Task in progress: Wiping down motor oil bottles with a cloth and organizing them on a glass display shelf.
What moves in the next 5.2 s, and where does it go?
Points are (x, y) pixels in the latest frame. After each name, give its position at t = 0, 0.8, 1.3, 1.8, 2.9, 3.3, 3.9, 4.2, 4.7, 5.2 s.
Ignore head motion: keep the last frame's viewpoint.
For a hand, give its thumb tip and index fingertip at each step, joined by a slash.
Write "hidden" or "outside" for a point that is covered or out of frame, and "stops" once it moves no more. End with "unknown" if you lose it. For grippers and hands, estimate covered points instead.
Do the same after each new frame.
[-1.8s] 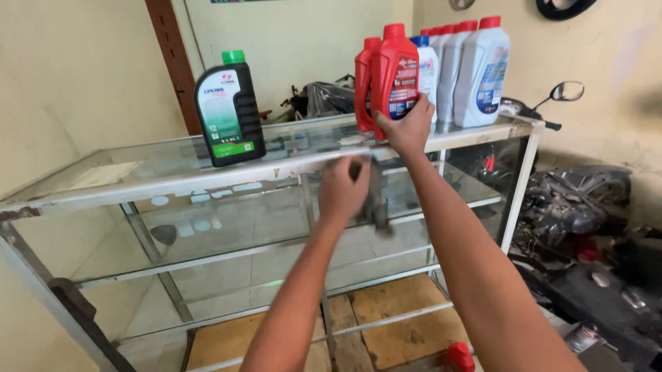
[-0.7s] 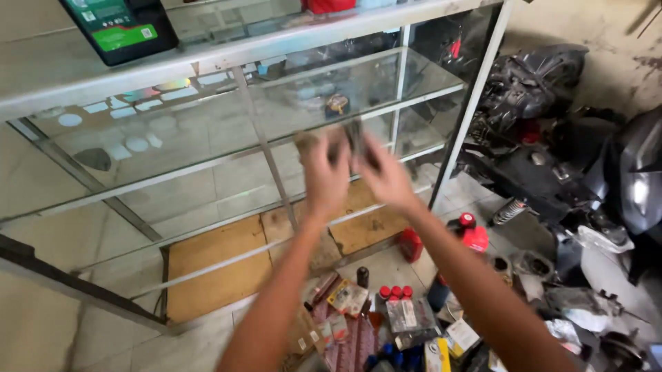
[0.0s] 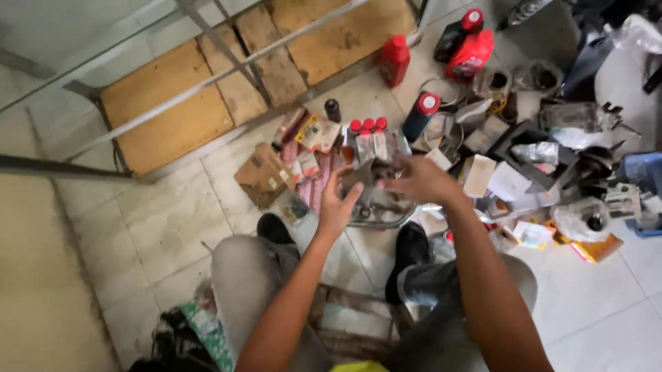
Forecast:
red motor oil bottle: (394, 61) (394, 61) (387, 54) (398, 59) (338, 126) (353, 156) (299, 131) (344, 152) (303, 124) (344, 131)
dirty gray-brown cloth: (370, 184) (387, 178) (418, 143) (414, 142) (369, 179) (437, 127) (325, 159) (368, 128) (332, 164) (385, 119)
left hand: (364, 190)/(353, 171) (373, 111)/(375, 119) (400, 58)/(380, 47) (391, 53)/(396, 57) (339, 139)/(331, 118) (318, 126)/(354, 120) (274, 118)/(303, 101) (340, 126)/(332, 96) (287, 110)/(293, 87) (344, 103)/(330, 76)
right hand: (384, 191)/(392, 185) (397, 159)/(396, 164) (419, 144)/(416, 137) (417, 149)/(419, 131) (382, 129)/(367, 136) (449, 117)/(444, 115) (304, 226)/(314, 177) (337, 196)/(349, 140) (313, 221)/(323, 162) (371, 160)/(373, 142)

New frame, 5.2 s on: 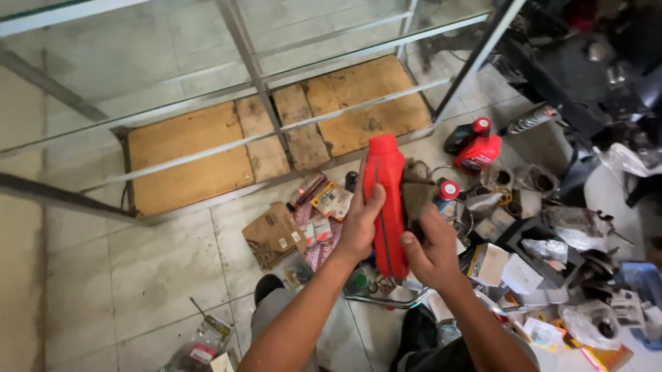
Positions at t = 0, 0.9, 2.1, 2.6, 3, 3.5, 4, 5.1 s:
red motor oil bottle: (386, 207) (351, 187) (383, 228) (358, 195) (389, 222) (378, 207) (385, 220) (388, 205)
dirty gray-brown cloth: (417, 198) (385, 202) (404, 239) (376, 245) (405, 247) (389, 238) (396, 235) (379, 225)
left hand: (386, 180)/(371, 152) (320, 168)/(357, 158) (378, 194)/(386, 176) (327, 171)/(358, 166) (381, 194)/(392, 170) (363, 184)/(381, 171) (384, 190)/(379, 162) (366, 191)/(371, 171)
right hand: (400, 235)/(402, 217) (376, 242)/(375, 223) (402, 217)/(409, 217) (376, 247)/(381, 241) (406, 222)/(411, 212) (387, 231)/(394, 223) (386, 216)/(394, 210) (378, 228)/(377, 227)

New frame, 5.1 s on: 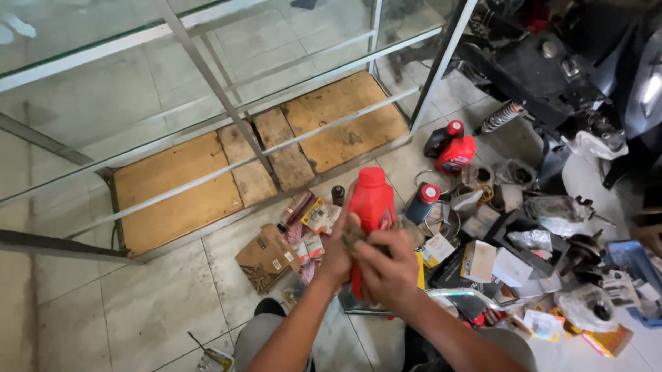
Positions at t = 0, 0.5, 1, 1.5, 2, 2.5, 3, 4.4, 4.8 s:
red motor oil bottle: (371, 219) (370, 238) (333, 223) (325, 212) (379, 241) (395, 253) (392, 264) (380, 233) (382, 234)
dirty gray-brown cloth: (362, 240) (389, 226) (373, 243) (347, 262) (400, 229) (419, 212) (395, 225) (408, 239) (410, 250)
left hand: (348, 208)/(352, 188) (342, 199)/(374, 205) (282, 199)/(318, 184) (277, 196)/(314, 178) (358, 215)/(377, 204) (379, 230)/(393, 200) (392, 231)/(398, 198) (407, 247)/(377, 221) (405, 252)/(378, 222)
right hand: (361, 243)/(360, 242) (389, 212)/(391, 208) (369, 236)/(367, 229) (354, 267)/(350, 258) (404, 216)/(406, 211) (418, 213)/(417, 207) (400, 229)/(401, 223) (410, 210)/(409, 212) (405, 208)/(401, 216)

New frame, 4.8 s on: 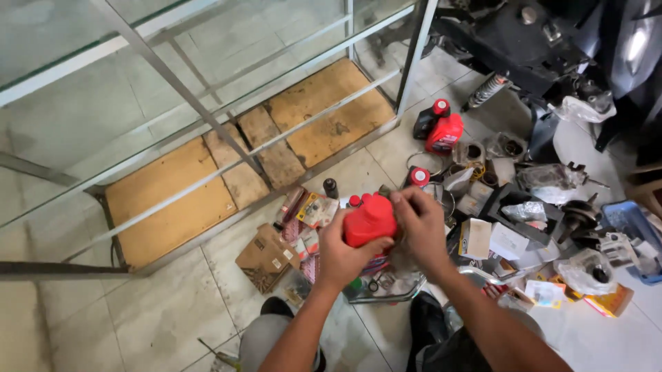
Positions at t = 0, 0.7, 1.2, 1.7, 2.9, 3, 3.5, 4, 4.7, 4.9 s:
red motor oil bottle: (370, 229) (343, 226) (362, 239) (353, 239) (311, 209) (317, 211) (336, 223) (327, 212) (369, 241) (361, 234)
dirty gray-brown cloth: (400, 243) (367, 252) (384, 251) (396, 256) (367, 227) (369, 228) (370, 284) (363, 236) (394, 245) (378, 253)
left hand: (394, 245)/(365, 218) (343, 212)/(337, 208) (371, 216)/(355, 215) (362, 218)/(347, 212) (267, 192)/(285, 193) (275, 191)/(290, 194) (276, 203)/(299, 190) (300, 191)/(328, 185) (372, 237)/(369, 205) (365, 223)/(352, 186)
right hand: (391, 201)/(388, 209) (355, 231)/(363, 227) (388, 212)/(390, 213) (380, 208)/(378, 211) (361, 219)/(364, 212) (364, 214)/(368, 208) (373, 215)/(355, 214) (358, 226)/(360, 220) (387, 210)/(391, 205) (374, 222)/(379, 214)

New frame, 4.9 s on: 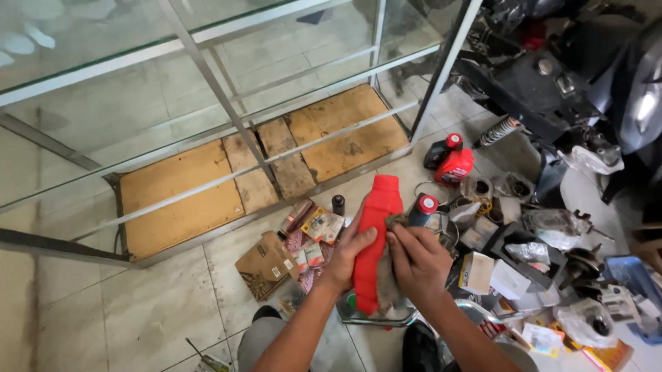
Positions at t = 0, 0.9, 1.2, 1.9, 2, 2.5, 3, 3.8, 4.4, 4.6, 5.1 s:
red motor oil bottle: (374, 244) (392, 261) (390, 263) (381, 258) (378, 252) (338, 220) (331, 220) (364, 239) (389, 256) (377, 239) (375, 243)
dirty gray-brown cloth: (389, 263) (420, 272) (414, 263) (420, 272) (424, 266) (364, 256) (368, 261) (399, 264) (441, 261) (398, 231) (389, 238)
left hand: (380, 233)/(370, 198) (399, 252)/(392, 208) (399, 262)/(395, 211) (365, 244)/(367, 224) (356, 225)/(369, 223) (313, 204)/(340, 196) (297, 205)/(323, 192) (340, 221)/(357, 218) (398, 242)/(388, 230) (392, 237)/(375, 224) (375, 226)/(367, 222)
right hand: (389, 233)/(394, 226) (427, 216)/(425, 216) (419, 225)/(417, 224) (425, 221)/(410, 224) (434, 216)/(423, 223) (364, 267)/(359, 259) (368, 263)/(367, 256) (390, 232)/(385, 229) (456, 201)/(452, 199) (402, 218)/(400, 208) (393, 224)/(389, 204)

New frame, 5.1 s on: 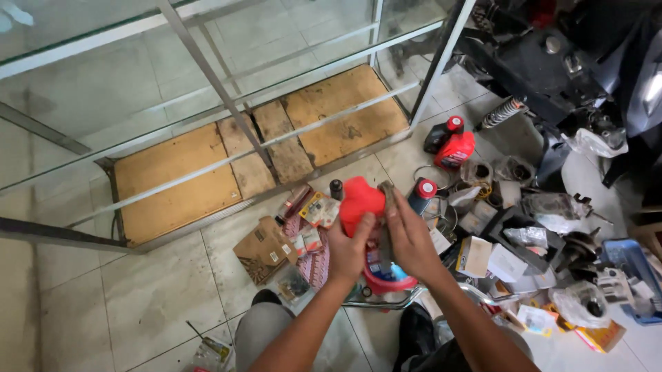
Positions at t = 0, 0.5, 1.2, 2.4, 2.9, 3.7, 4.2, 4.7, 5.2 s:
red motor oil bottle: (372, 232) (324, 205) (321, 200) (326, 191) (378, 242) (366, 234) (380, 247) (379, 242) (386, 242)
dirty gray-brown cloth: (387, 227) (365, 265) (350, 261) (368, 266) (413, 230) (382, 205) (413, 258) (416, 220) (424, 203)
left hand: (373, 215)/(364, 210) (300, 190)/(307, 193) (279, 190)/(301, 183) (334, 200)/(315, 173) (394, 239)/(380, 220) (378, 220)/(354, 221) (395, 250)/(365, 230) (385, 225)/(371, 224) (372, 216)/(383, 217)
right hand: (391, 213)/(387, 192) (379, 213)/(372, 205) (355, 250)/(371, 224) (383, 214)/(375, 232) (412, 198)/(417, 176) (383, 213)/(377, 184) (412, 181)/(403, 199) (419, 191)/(407, 200) (426, 192)/(420, 193)

